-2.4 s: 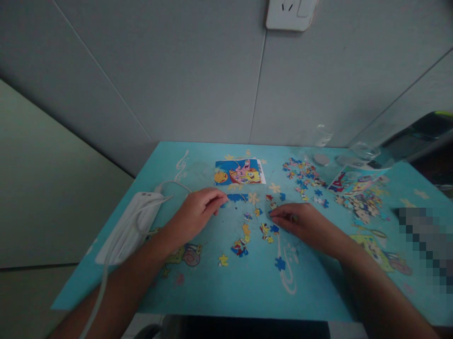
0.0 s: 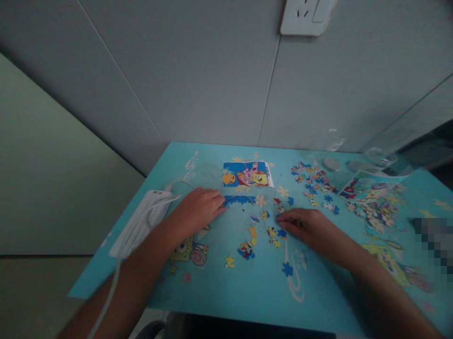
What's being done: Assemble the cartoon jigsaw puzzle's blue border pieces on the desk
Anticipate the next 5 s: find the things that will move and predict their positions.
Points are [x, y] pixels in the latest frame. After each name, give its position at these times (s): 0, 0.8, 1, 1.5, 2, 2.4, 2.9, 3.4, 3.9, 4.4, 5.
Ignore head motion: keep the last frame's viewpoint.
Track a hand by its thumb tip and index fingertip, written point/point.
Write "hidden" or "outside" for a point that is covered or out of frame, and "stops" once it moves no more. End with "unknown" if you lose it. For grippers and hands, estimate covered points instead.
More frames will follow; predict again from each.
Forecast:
blue jigsaw piece: [287, 269] [287, 269] [287, 269] [287, 269] [287, 269] [287, 268] [271, 255] [265, 236] stops
left hand: [225, 209]/[220, 207] [223, 207]/[225, 206] [225, 208]/[226, 206] [226, 207]/[227, 203] [226, 207]/[227, 204] [225, 207]/[225, 205] [223, 209]/[225, 206] [223, 208]/[225, 207] [224, 207]/[225, 207] [226, 206]/[228, 205] [227, 205]/[229, 203]

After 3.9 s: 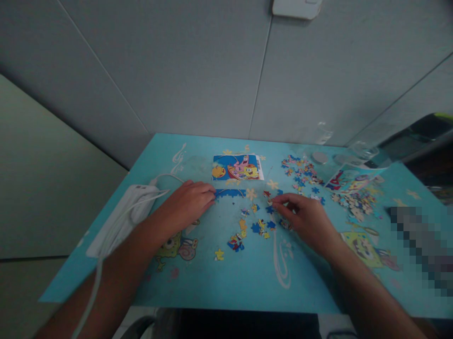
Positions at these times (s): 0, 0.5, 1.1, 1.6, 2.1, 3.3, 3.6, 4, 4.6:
right hand: [277, 205]/[272, 205] [289, 193]/[284, 194] [288, 196]/[283, 195] [287, 198]/[281, 196] [285, 197]/[281, 196] [286, 222]/[286, 219] [284, 225]/[283, 224] [285, 213]/[279, 215] [281, 210]/[279, 211]

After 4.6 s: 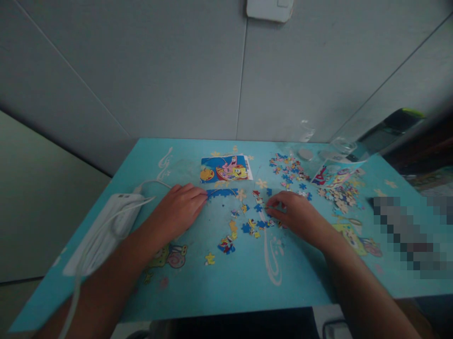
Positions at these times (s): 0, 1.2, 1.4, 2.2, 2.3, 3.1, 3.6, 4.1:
blue jigsaw piece: [246, 228] [247, 230] [247, 227] [244, 227] [244, 231] [242, 236] stops
right hand: [270, 209]/[268, 209] [249, 235]/[244, 228] [250, 230]/[246, 225] [251, 224]/[244, 224] [250, 227]/[243, 229] [284, 188]/[278, 185] [270, 206]/[268, 203] [269, 209]/[269, 208]

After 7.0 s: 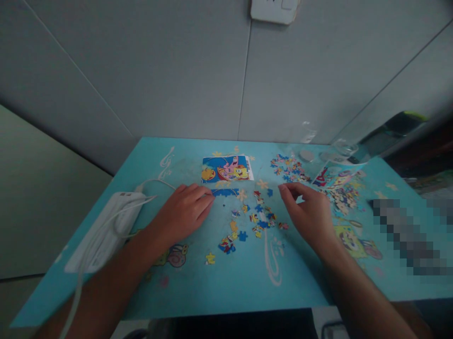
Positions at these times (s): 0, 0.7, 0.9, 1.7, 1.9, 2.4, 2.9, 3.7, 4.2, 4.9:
left hand: [210, 203]/[214, 201] [214, 208]/[218, 207] [214, 209]/[217, 208] [216, 211]/[218, 210] [216, 211]/[218, 211] [216, 212]/[218, 212] [216, 213]/[218, 213] [228, 245]/[221, 248] [239, 263]/[229, 266] [240, 275]/[236, 272]
right hand: [284, 187]/[280, 191] [279, 203]/[277, 206] [276, 208]/[275, 210] [280, 201]/[273, 199] [280, 199]/[271, 193] [275, 201]/[269, 198] [266, 207]/[259, 206] [266, 208]/[258, 202] [271, 201]/[265, 196] [257, 219]/[247, 215]

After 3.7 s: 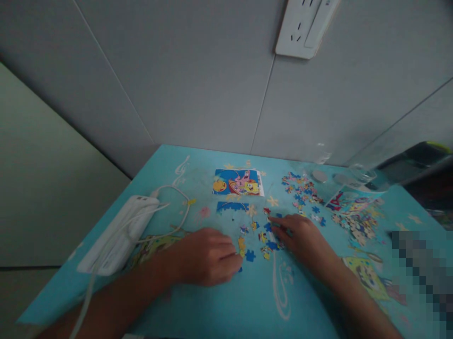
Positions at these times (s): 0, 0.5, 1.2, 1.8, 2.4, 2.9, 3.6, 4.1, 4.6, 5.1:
left hand: [235, 264]/[228, 266] [245, 285]/[234, 287] [245, 300]/[242, 296] [232, 278]/[232, 276] [221, 253]/[229, 246] [224, 249]/[231, 246] [222, 252]/[230, 247] [223, 253]/[230, 247] [222, 252]/[229, 244] [223, 248]/[228, 241]
right hand: [276, 227]/[267, 220] [281, 221]/[276, 215] [268, 240]/[258, 234] [279, 232]/[271, 224] [305, 210]/[304, 197] [294, 212]/[291, 208] [294, 213]/[289, 211] [287, 220]/[283, 219] stops

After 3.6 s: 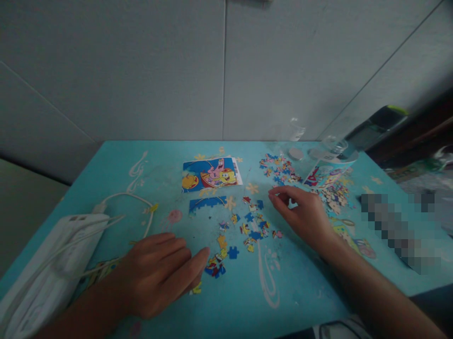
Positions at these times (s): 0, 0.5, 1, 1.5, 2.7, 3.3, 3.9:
left hand: [197, 262]/[206, 254] [198, 263]/[207, 254] [197, 263]/[205, 251] [198, 257]/[203, 248] [201, 259]/[211, 246] stops
right hand: [274, 198]/[270, 197] [268, 206]/[265, 206] [269, 206]/[265, 206] [268, 206]/[265, 205] [265, 207]/[259, 202] [267, 208]/[261, 206] [271, 203]/[265, 203]

